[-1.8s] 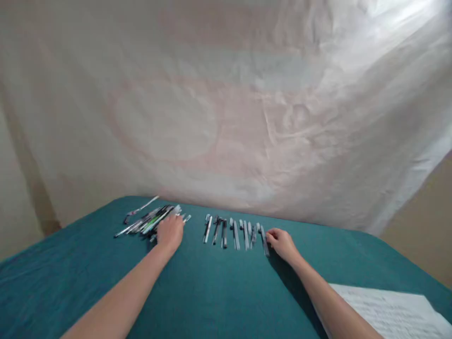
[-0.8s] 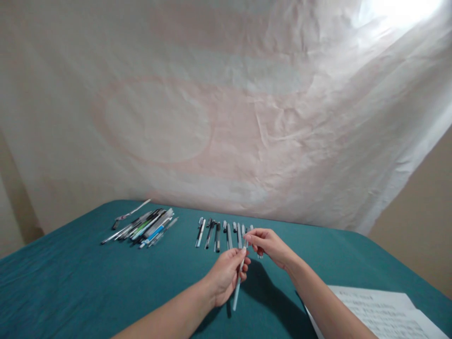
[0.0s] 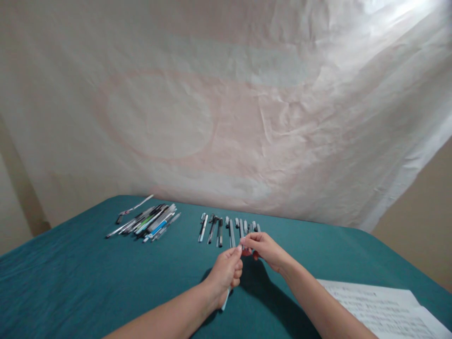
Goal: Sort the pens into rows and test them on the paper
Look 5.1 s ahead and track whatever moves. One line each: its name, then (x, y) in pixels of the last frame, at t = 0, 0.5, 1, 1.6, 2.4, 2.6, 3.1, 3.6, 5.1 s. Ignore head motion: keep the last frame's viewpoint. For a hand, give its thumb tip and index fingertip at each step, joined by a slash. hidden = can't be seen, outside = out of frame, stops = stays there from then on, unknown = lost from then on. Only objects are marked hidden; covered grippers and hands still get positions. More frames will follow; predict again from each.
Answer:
pale blue and white pen barrel: (232, 277) (234, 280) (237, 277) (237, 277) (237, 277) (237, 277) (236, 277) (239, 268) (241, 269)
small clear pen cap: (242, 245) (247, 236) (266, 231) (264, 229) stops
left hand: (242, 242)/(247, 253) (242, 244)/(249, 253) (247, 253)/(249, 252) (247, 253)/(249, 254) (248, 255)/(250, 255) (248, 255)/(250, 255) (243, 250)/(247, 253) (247, 252)/(246, 256) (244, 249)/(248, 255)
right hand: (242, 240)/(244, 250) (248, 232)/(247, 240) (266, 228)/(268, 227) (267, 232)/(267, 230) (267, 232)/(266, 232) (266, 232)/(266, 234) (258, 226)/(259, 236) (241, 236)/(248, 245) (244, 235)/(244, 241)

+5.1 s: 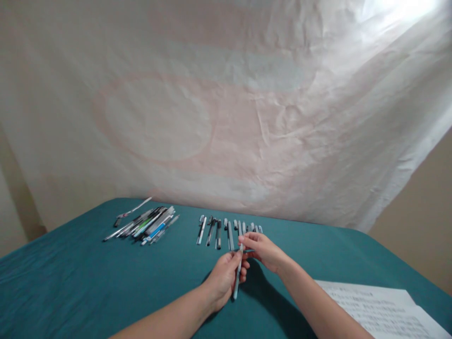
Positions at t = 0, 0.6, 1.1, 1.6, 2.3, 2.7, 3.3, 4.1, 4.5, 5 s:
small pen tip cone: (242, 242) (242, 242) (244, 240) (265, 228) (264, 235) (262, 236) hidden hidden hidden hidden
thin pen refill: hidden hidden hidden hidden hidden hidden (246, 238) (274, 245) (267, 245) (266, 246)
left hand: (242, 251)/(246, 257) (243, 251)/(246, 259) (244, 252)/(246, 259) (245, 253)/(247, 261) (245, 253)/(247, 261) (245, 253)/(247, 261) (244, 252)/(247, 259) (254, 261)/(254, 270) (252, 260)/(254, 268) (243, 252)/(245, 256)
right hand: (242, 237)/(242, 243) (242, 240)/(241, 244) (242, 237)/(245, 243) (264, 229)/(262, 230) (265, 236)/(264, 237) (262, 236)/(263, 237) (248, 236)/(245, 244) (272, 223)/(272, 228) (267, 229)/(267, 228) (249, 241)/(249, 250)

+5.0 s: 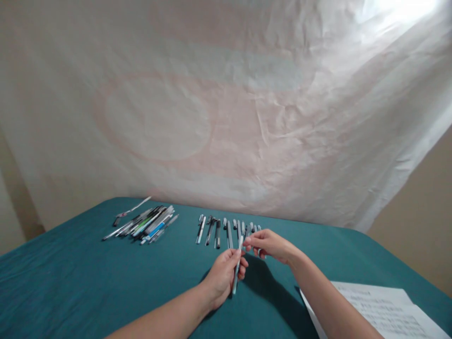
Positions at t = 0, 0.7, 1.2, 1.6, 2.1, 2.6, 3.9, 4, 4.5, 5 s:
pale blue and white pen barrel: (237, 266) (272, 243) (265, 246) stops
clear pen barrel: (165, 229) (165, 229) (165, 229) (165, 228) (166, 228) (227, 237) (234, 270) (232, 269) (230, 273) (229, 273)
clear pen top section: hidden hidden hidden hidden (179, 218) (238, 223) (241, 245) stops
left hand: (242, 251)/(244, 255) (241, 249)/(246, 259) (237, 240)/(240, 247) (176, 224)/(177, 220) (177, 223)/(175, 224) (235, 233)/(233, 236) (239, 254)/(240, 262) (239, 254)/(239, 261) (238, 253)/(241, 262) (236, 252)/(242, 263)
right hand: (248, 241)/(248, 249) (269, 228)/(269, 233) (268, 230)/(267, 234) (270, 230)/(268, 234) (269, 230)/(268, 234) (257, 218)/(251, 225) (243, 235)/(240, 239) stops

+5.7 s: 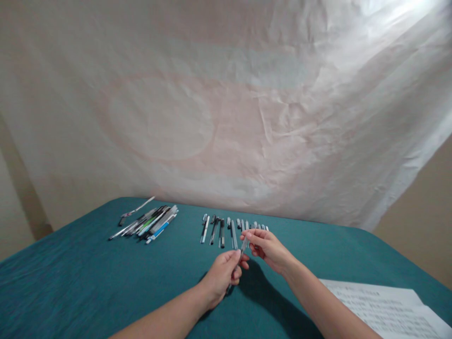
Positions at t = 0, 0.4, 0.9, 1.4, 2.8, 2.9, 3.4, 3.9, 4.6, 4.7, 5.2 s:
clear pen barrel: (235, 269) (235, 270) (236, 279) (237, 279) (237, 279) (238, 278) (238, 279) (238, 279) (238, 274) stops
clear pen top section: (245, 243) (248, 239) (258, 229) (283, 233) hidden hidden hidden hidden hidden hidden hidden
dark pen refill: hidden hidden (246, 254) (249, 253) (248, 251) (249, 251) (249, 251) (249, 251) (251, 245) (260, 232) (278, 240)
left hand: (241, 249)/(247, 260) (241, 249)/(245, 254) (246, 255)/(248, 260) (247, 255)/(249, 261) (246, 254)/(249, 259) (247, 254)/(249, 260) (247, 256)/(249, 262) (247, 255)/(249, 260) (247, 253)/(249, 258) (247, 254)/(250, 260) (247, 259)/(248, 257)
right hand: (248, 235)/(244, 237) (253, 230)/(248, 227) (265, 221)/(260, 217) (280, 223)/(283, 227) (259, 240)/(254, 242) (255, 244)/(251, 246) (274, 233)/(275, 231) (278, 235)/(277, 237) (256, 232)/(256, 238) (270, 219)/(268, 225) (278, 233)/(278, 235)

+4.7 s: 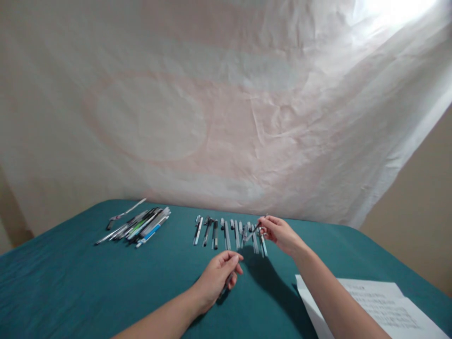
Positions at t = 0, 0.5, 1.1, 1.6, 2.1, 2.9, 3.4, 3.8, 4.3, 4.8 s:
clear pen barrel: (229, 276) (227, 277) (238, 264) (244, 251) (273, 241) (272, 242) (272, 242) (272, 242) (272, 242) hidden
dark pen refill: (252, 233) (270, 240) hidden hidden (271, 247) (271, 247) (271, 247) (271, 247) (271, 247) hidden
blue and white pen barrel: (150, 234) (150, 234) (150, 234) (150, 234) (150, 234) hidden hidden hidden (192, 228) (240, 263)
grey and white pen top section: hidden hidden hidden hidden hidden hidden hidden hidden (203, 216) (248, 235)
left hand: (239, 256)/(242, 261) (238, 260)/(240, 259) (229, 247)/(231, 248) (227, 246)/(230, 244) (225, 247)/(228, 247) (169, 225)/(170, 221) (163, 227)/(158, 224) (164, 228)/(157, 226) (200, 223)/(197, 229) (242, 249)/(242, 257)
right hand: (261, 220)/(260, 226) (270, 234)/(270, 235) (248, 245)/(251, 254) (243, 248)/(245, 254) (273, 238)/(276, 242) (272, 233)/(274, 237) (271, 230)/(271, 234) (271, 229)/(271, 233) (266, 221)/(264, 228) (247, 231)/(250, 240)

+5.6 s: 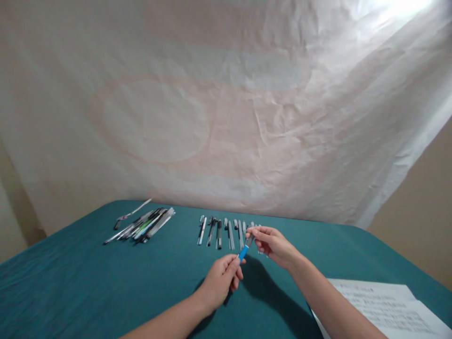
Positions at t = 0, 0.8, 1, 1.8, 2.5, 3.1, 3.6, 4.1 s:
grey and white pen top section: (250, 239) (252, 238) (252, 239) (251, 239) (251, 239) (262, 229) (275, 224) (283, 234)
right hand: (253, 231)/(249, 234) (253, 229)/(254, 239) (254, 231)/(254, 237) (253, 231)/(250, 234) (251, 232)/(253, 239) (264, 225)/(262, 222) (275, 220)/(274, 218) (280, 228)/(283, 228)

